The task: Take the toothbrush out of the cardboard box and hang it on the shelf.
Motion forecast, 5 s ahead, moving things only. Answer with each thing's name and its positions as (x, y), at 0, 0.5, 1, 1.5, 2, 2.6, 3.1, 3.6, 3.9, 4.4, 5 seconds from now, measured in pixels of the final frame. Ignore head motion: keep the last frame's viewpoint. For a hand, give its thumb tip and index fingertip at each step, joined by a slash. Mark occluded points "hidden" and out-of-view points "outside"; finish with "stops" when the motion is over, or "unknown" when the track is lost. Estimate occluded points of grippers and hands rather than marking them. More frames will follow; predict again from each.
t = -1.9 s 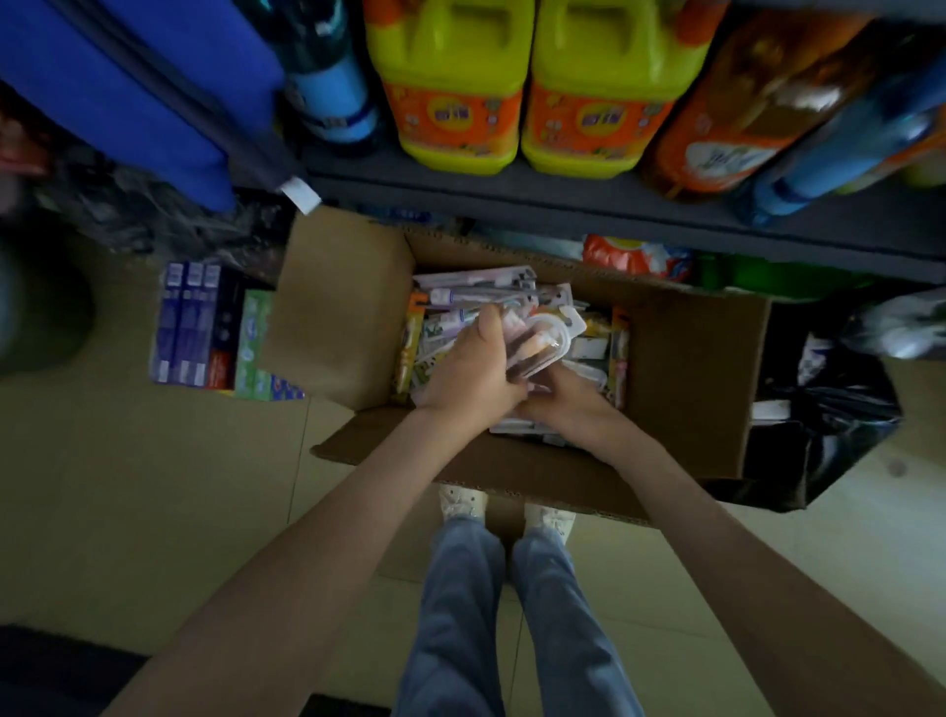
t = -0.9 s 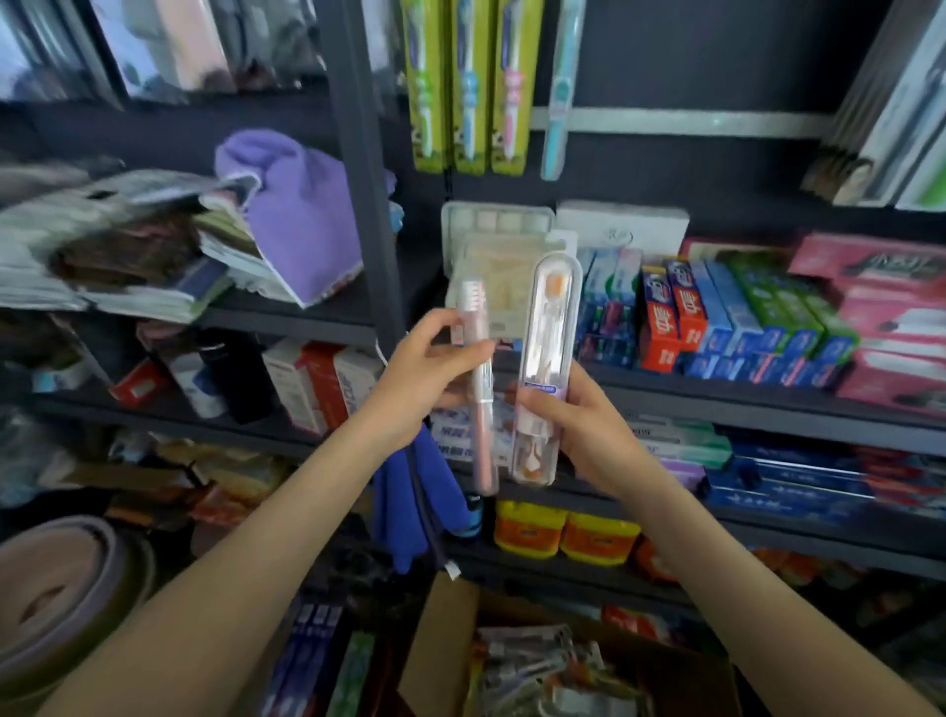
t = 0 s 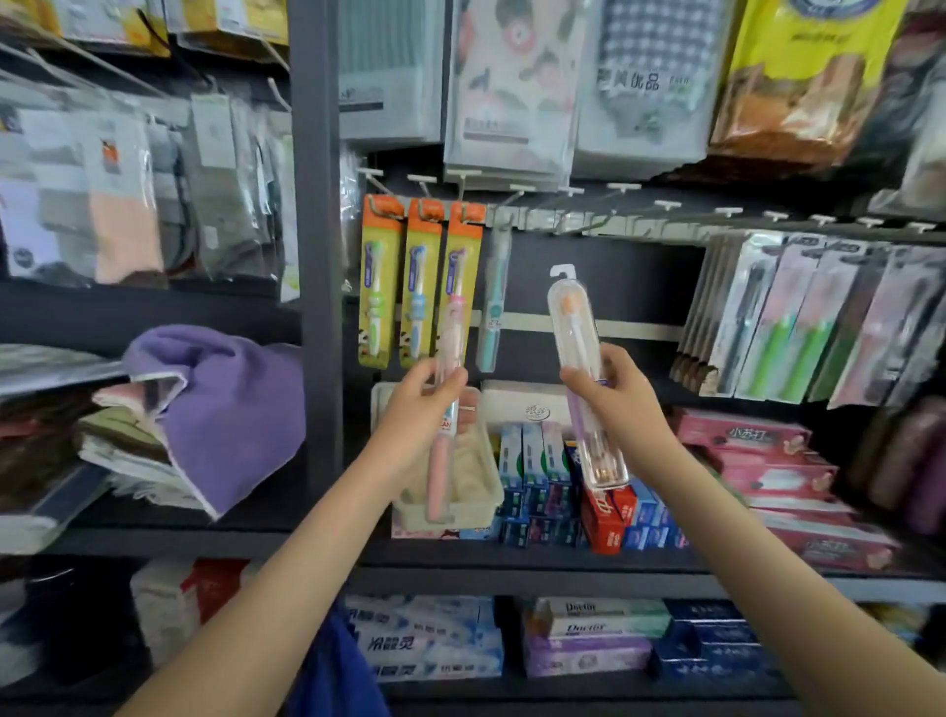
pink toothbrush in slim clear case: (445, 411) (498, 354) (470, 355) (436, 358) (485, 341) (501, 315) (487, 305) (497, 323) stops
orange-headed toothbrush in purple-label case: (587, 384) (593, 333) (556, 321) (522, 316) (530, 322) stops
left hand: (463, 366)/(465, 360) (521, 297)/(515, 296) (498, 302)/(496, 305) (464, 308)/(471, 303) (504, 307)/(490, 292) (376, 279)/(371, 253) (387, 279)/(376, 265) (467, 580)/(463, 544) outside outside outside
right hand: (565, 367)/(579, 346) (586, 307)/(603, 260) (548, 301)/(573, 262) (520, 311)/(560, 280) (486, 275)/(502, 305) (499, 237)/(500, 255) (492, 250)/(507, 258) (486, 518)/(491, 481) outside outside outside

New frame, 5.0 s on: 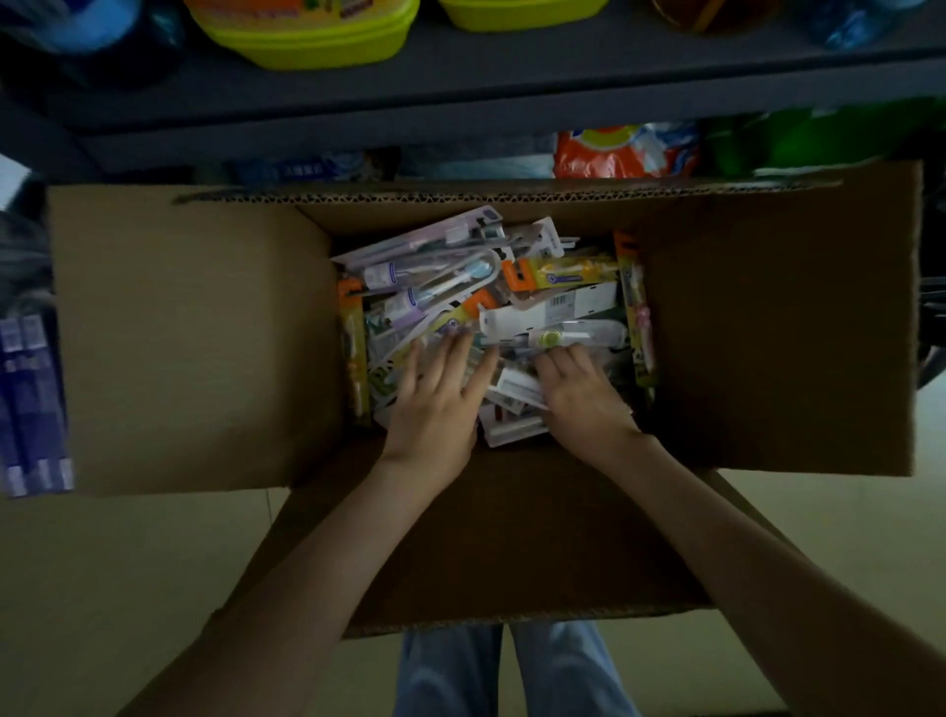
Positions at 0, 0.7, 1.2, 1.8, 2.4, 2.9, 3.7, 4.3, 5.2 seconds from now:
green toothbrush in green-label case: (495, 380) (430, 369) (432, 363) (603, 338) hidden hidden hidden hidden hidden
teal toothbrush in green-label case: (565, 337) (566, 338) (558, 355) (610, 544) hidden hidden hidden hidden hidden
left hand: (461, 414)/(486, 340) (408, 421)/(375, 390) (409, 412)/(375, 381) (467, 513)/(366, 422) unknown
right hand: (551, 401)/(537, 359) (533, 377)/(562, 315) (556, 380)/(580, 340) (700, 565)/(687, 408) unknown

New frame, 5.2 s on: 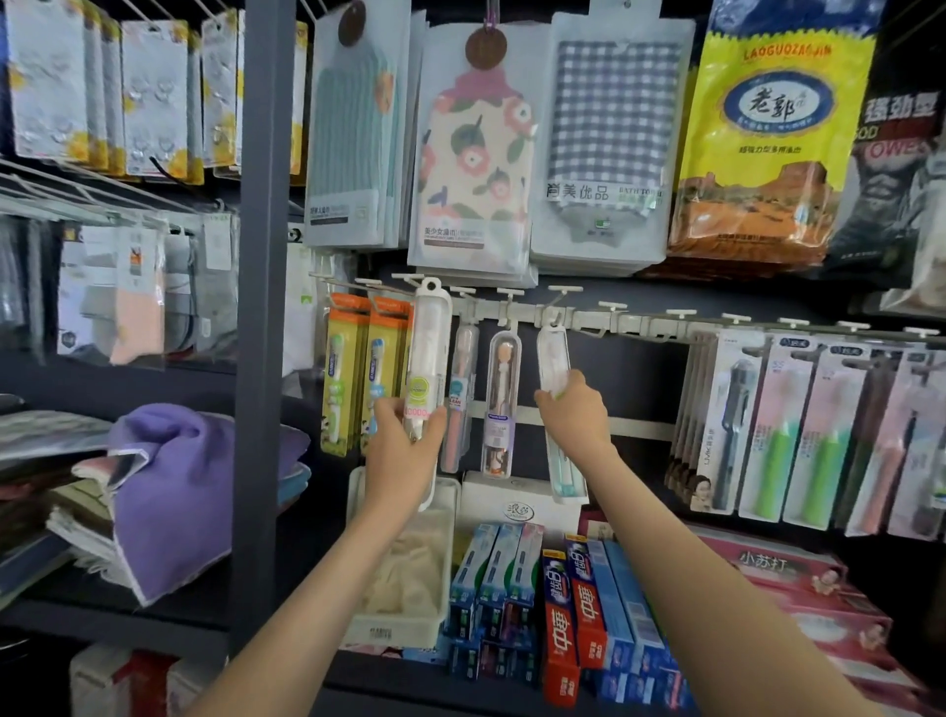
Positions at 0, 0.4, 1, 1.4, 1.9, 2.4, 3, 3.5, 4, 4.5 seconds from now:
green toothbrush in green-label case: (424, 392) (436, 394) (559, 417) (564, 421) (544, 405) stops
teal toothbrush in green-label case: (560, 414) (542, 404) (531, 385) (531, 385) hidden hidden hidden hidden hidden hidden
left hand: (439, 404)/(415, 401) (444, 424)/(424, 413) (557, 433)/(535, 396) (513, 394)/(501, 330) (503, 391)/(525, 331) (520, 654)/(515, 581) outside outside outside outside
right hand: (542, 390)/(563, 380) (528, 392)/(554, 378) (544, 367)/(578, 325) (550, 366)/(572, 342) (536, 375)/(573, 349) (544, 608)/(562, 560) outside outside outside outside

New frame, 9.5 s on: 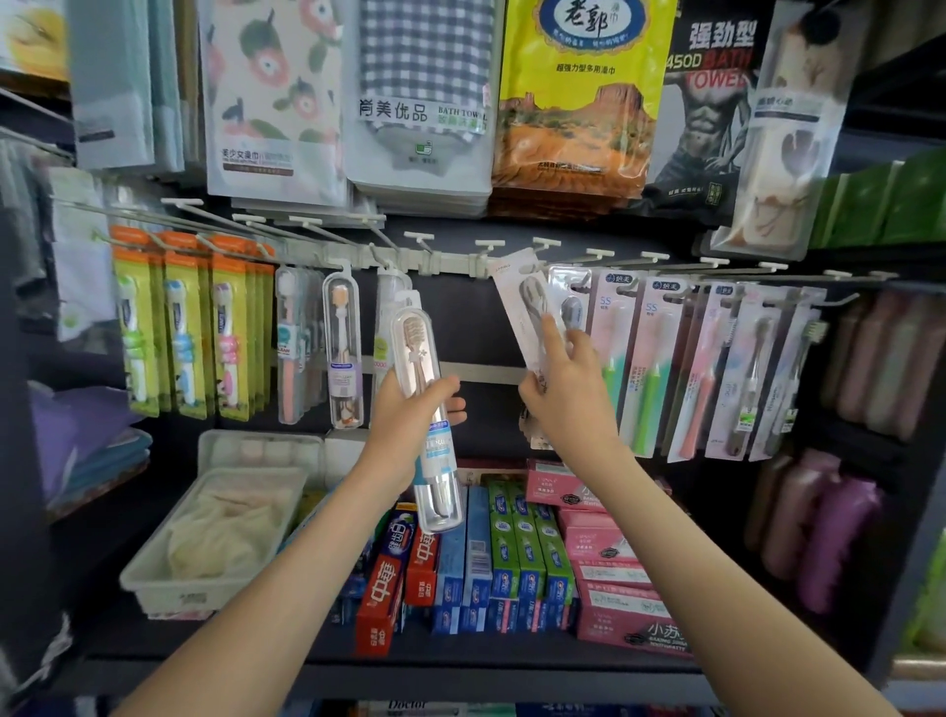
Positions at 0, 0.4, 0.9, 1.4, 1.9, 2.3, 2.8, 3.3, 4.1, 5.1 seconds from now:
toothbrush in blue-label case: (427, 418) (397, 411) (356, 430) (408, 388) (431, 375) (415, 352) stops
gray toothbrush on white card: (540, 347) (521, 358) (502, 346) stops
left hand: (455, 379)/(434, 357) (425, 370)/(411, 350) (384, 394)/(372, 366) (310, 375)/(311, 356) (329, 344)/(326, 295) (356, 370)/(359, 325) (351, 538)/(355, 489) outside outside outside
right hand: (532, 369)/(549, 309) (504, 360)/(529, 316) (366, 350)/(368, 358) (375, 340)/(405, 324) (406, 318)/(440, 312) (400, 329)/(435, 314) (380, 486)/(411, 431) outside outside outside

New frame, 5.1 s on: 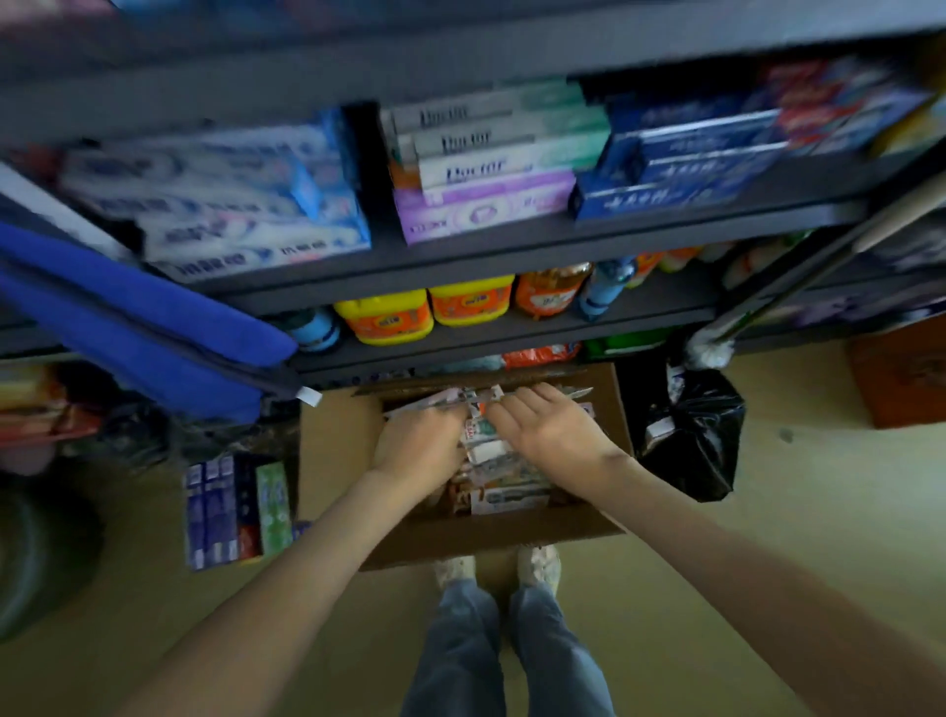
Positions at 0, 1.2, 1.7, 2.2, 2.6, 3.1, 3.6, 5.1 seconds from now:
white toothbrush in slim clear case: (429, 404) (194, 4) outside hidden hidden hidden hidden hidden
blue-gray toothbrush on white card: (525, 407) hidden outside hidden hidden hidden hidden hidden
left hand: (459, 431)/(466, 405) (360, 34)/(409, 79) (507, 30)/outside unknown

